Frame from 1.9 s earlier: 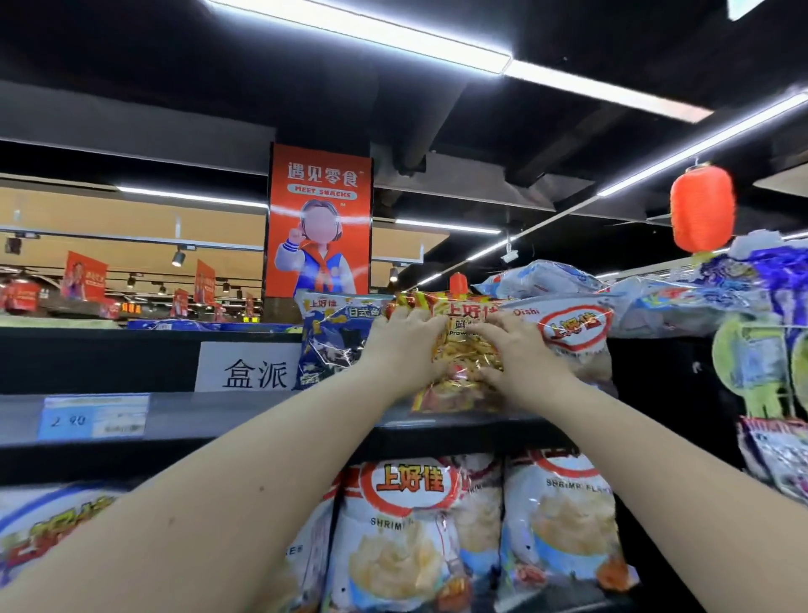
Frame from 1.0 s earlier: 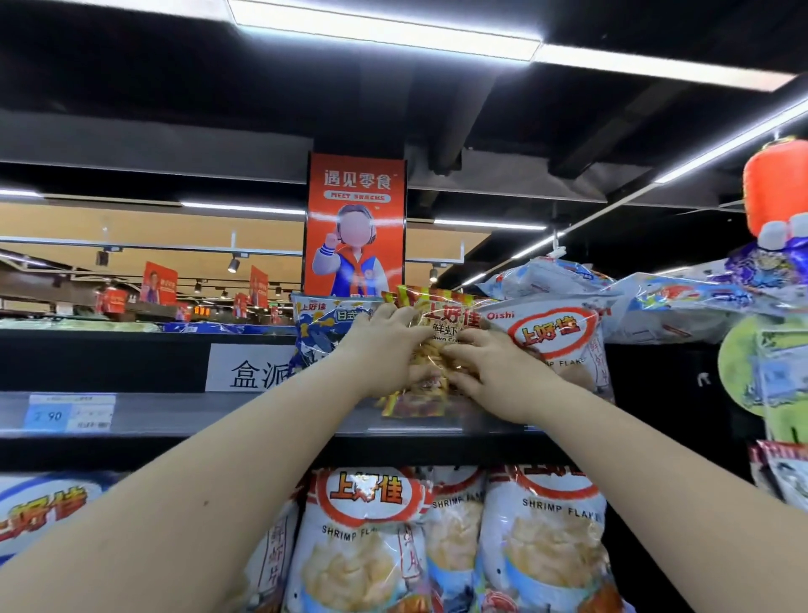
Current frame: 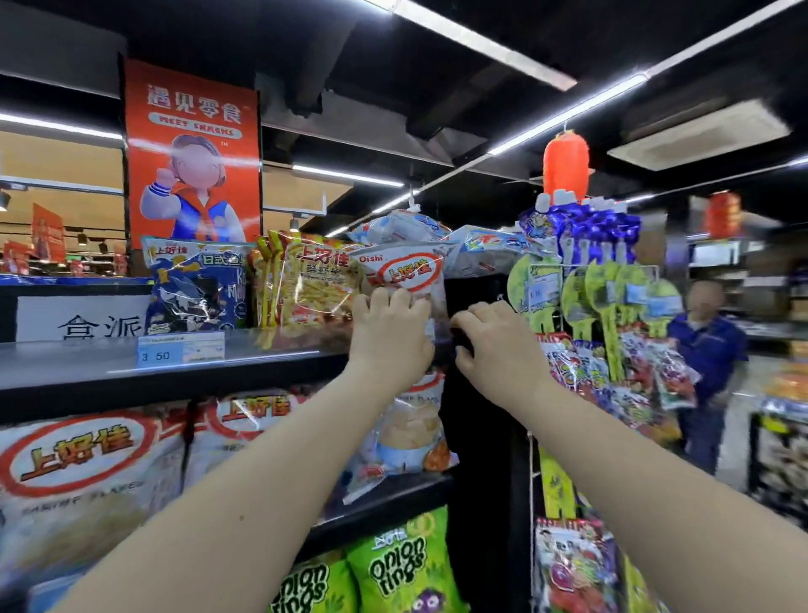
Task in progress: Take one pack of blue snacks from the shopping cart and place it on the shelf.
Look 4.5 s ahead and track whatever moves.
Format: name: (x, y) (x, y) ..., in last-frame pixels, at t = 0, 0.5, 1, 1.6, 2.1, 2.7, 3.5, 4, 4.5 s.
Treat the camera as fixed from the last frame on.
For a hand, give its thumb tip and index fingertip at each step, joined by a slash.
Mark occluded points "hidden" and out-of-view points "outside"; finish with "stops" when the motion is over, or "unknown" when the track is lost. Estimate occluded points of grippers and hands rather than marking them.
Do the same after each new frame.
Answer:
blue snack bag: hidden (782, 587) (782, 587) (782, 587) (782, 587) (786, 596) (786, 608) outside outside
left hand: (423, 335)/(419, 307) (770, 462)/(753, 429) outside outside outside outside/(786, 560) outside outside unknown
right hand: (465, 358)/(462, 334) outside outside outside outside outside outside outside outside

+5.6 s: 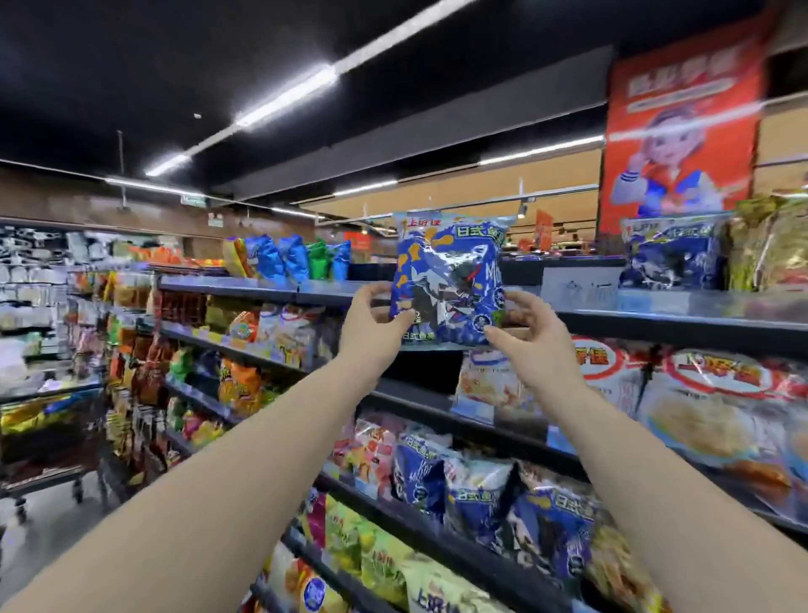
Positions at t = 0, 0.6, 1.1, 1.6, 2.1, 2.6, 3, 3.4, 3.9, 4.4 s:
blue snack bag: (448, 281) (603, 208) (666, 258) (663, 263) (695, 251) stops
left hand: (414, 311)/(397, 289) (568, 237)/(553, 222) (634, 257)/(624, 242) (640, 257)/(617, 247) (719, 251)/(718, 230) outside unknown
right hand: (487, 326)/(503, 295) (639, 252)/(643, 192) (686, 267)/(703, 230) (692, 266)/(694, 242) (788, 261)/(772, 235) outside unknown

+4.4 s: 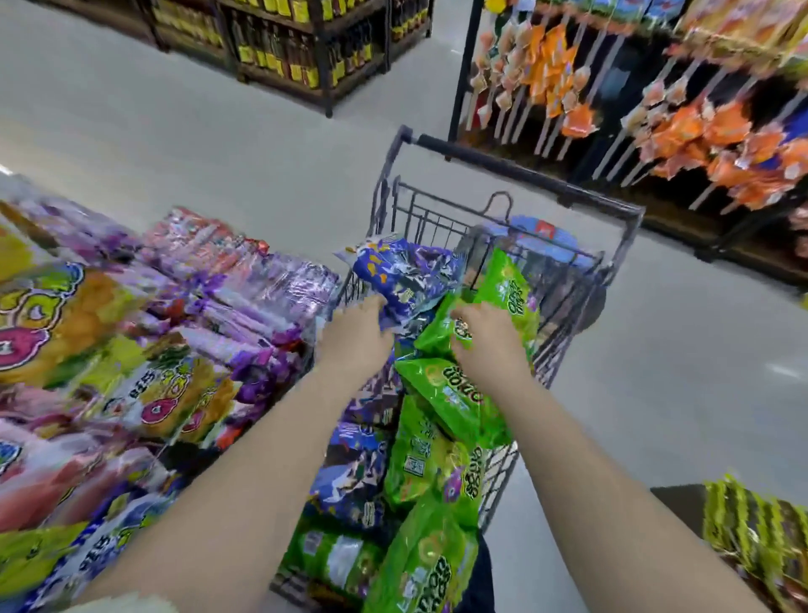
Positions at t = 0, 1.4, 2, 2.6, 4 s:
blue snack bag: (407, 274) (302, 358) hidden hidden hidden
left hand: (390, 328)/(381, 302) (309, 411)/(235, 376) unknown
right hand: (453, 337)/(454, 314) (356, 367)/(345, 332) outside unknown

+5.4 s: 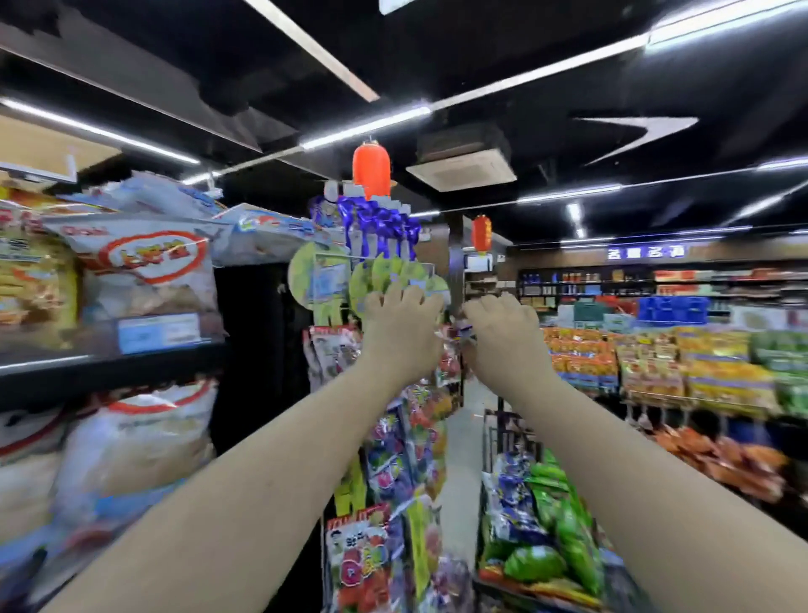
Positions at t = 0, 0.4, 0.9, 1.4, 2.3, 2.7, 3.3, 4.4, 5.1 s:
blue snack bag: hidden hidden hidden hidden (509, 531) (505, 527) (513, 525) outside hidden
left hand: (429, 336)/(430, 307) (620, 395)/(616, 380) (607, 475)/(602, 464) (543, 480)/(537, 472) (519, 522)/(504, 542) (511, 521)/(500, 532) (523, 525)/(509, 532) outside unknown
right hand: (475, 357)/(475, 329) (646, 398)/(642, 376) (637, 482)/(634, 469) (565, 490)/(562, 477) (523, 515)/(513, 509) (517, 508)/(506, 502) (526, 515)/(515, 515) outside unknown

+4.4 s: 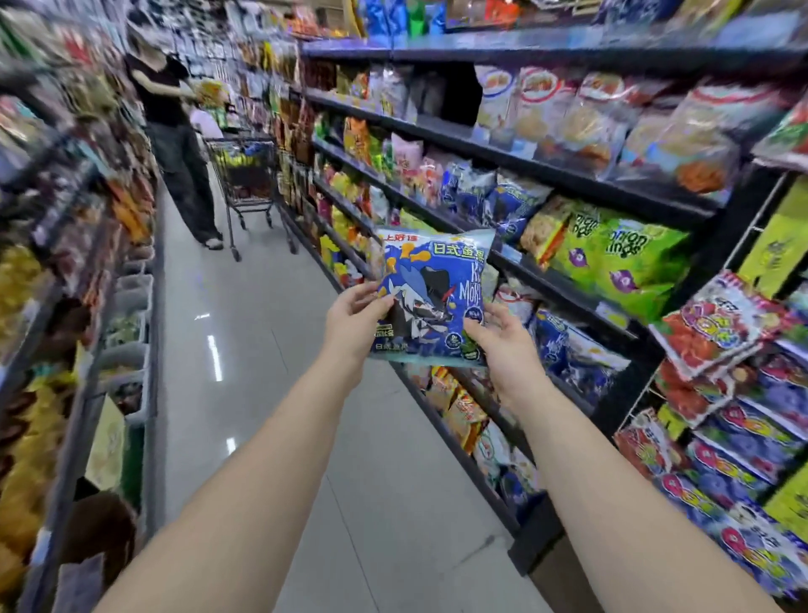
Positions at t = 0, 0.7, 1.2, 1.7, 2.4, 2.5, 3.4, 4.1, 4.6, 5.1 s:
blue snack bag: (432, 296) (460, 89) (531, 9) outside (675, 1) (674, 14) (672, 52) (692, 44) stops
left hand: (390, 300)/(382, 288) (420, 56)/(417, 56) outside outside outside outside outside/(593, 13) outside outside outside
right hand: (461, 321)/(472, 306) (465, 80)/(475, 71) (496, 18)/outside outside outside outside outside outside outside outside

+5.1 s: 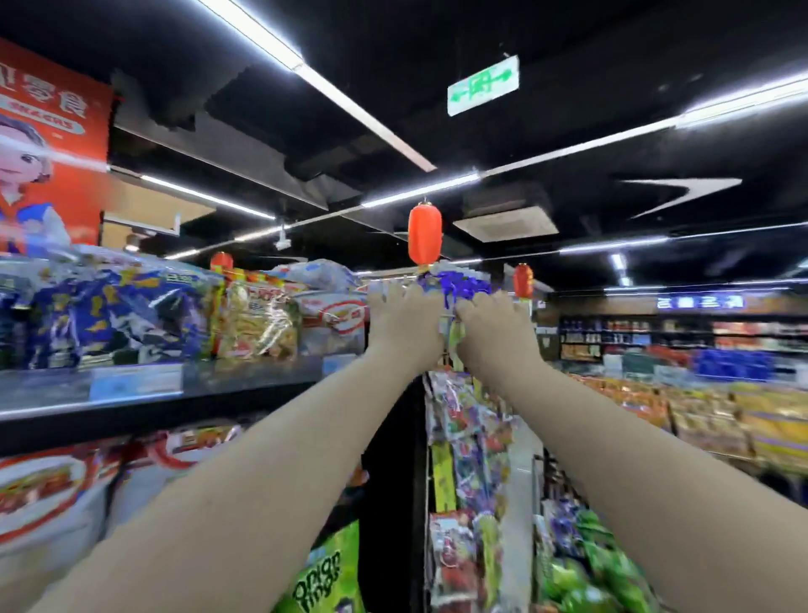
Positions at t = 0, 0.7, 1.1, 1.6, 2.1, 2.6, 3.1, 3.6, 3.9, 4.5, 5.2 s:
blue snack bag: hidden hidden (555, 529) (555, 529) (555, 529) (556, 530) (547, 506) (546, 522) (562, 581) outside outside
left hand: (437, 325)/(431, 307) (646, 457)/(641, 441) (623, 493)/(623, 481) (610, 522)/(604, 512) (569, 530)/(561, 526) (561, 542)/(563, 552) (555, 523)/(552, 520) (559, 530)/(545, 534) (586, 606)/(575, 604) outside outside
right hand: (467, 344)/(464, 323) (681, 471)/(677, 448) (659, 512)/(656, 499) (632, 539)/(628, 525) (588, 527)/(585, 518) (562, 526)/(559, 515) (562, 506)/(556, 500) (559, 519)/(549, 518) (575, 575)/(562, 564) outside outside/(102, 536)

